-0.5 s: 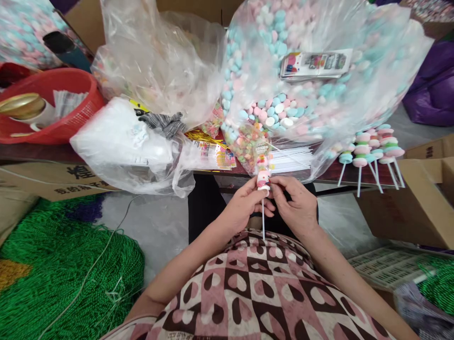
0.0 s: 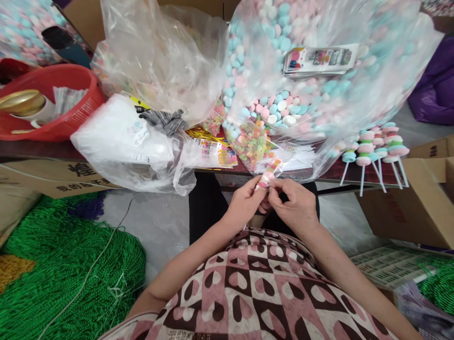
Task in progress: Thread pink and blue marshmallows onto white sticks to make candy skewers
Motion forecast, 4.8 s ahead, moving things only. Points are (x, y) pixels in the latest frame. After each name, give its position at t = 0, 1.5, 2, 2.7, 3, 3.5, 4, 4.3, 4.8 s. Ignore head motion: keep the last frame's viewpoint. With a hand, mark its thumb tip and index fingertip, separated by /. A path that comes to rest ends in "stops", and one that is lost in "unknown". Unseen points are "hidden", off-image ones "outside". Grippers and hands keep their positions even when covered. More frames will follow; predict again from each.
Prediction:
marshmallow skewer in clear printed wrapper: (265, 180) (266, 178) (269, 182) (273, 186) (270, 183) stops
left hand: (270, 188)/(273, 181) (269, 184)/(261, 184) (269, 188)/(263, 187) (274, 190)/(269, 183) (274, 188)/(273, 174) (275, 187)/(272, 176) (272, 189)/(272, 177) (273, 194)/(272, 175) (272, 188)/(268, 173)
right hand: (275, 187)/(269, 187) (274, 185)/(270, 184) (274, 195)/(270, 197) (278, 196)/(275, 196) (280, 194)/(278, 189) (278, 186)/(273, 183) (275, 191)/(270, 192) (276, 198)/(272, 199) (278, 193)/(275, 190)

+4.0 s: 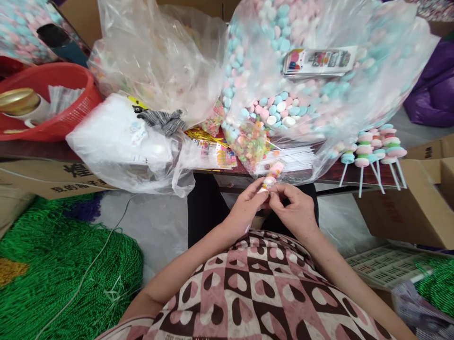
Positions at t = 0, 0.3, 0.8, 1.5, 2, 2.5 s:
left hand: (272, 190)/(272, 178) (273, 195)/(272, 176) (272, 189)/(268, 174) (271, 188)/(264, 174) (275, 188)/(268, 181) (267, 185)/(260, 186)
right hand: (275, 192)/(269, 193) (276, 199)/(272, 200) (277, 193)/(275, 191) (279, 189)/(274, 188) (278, 198)/(273, 200) (263, 203)/(263, 215)

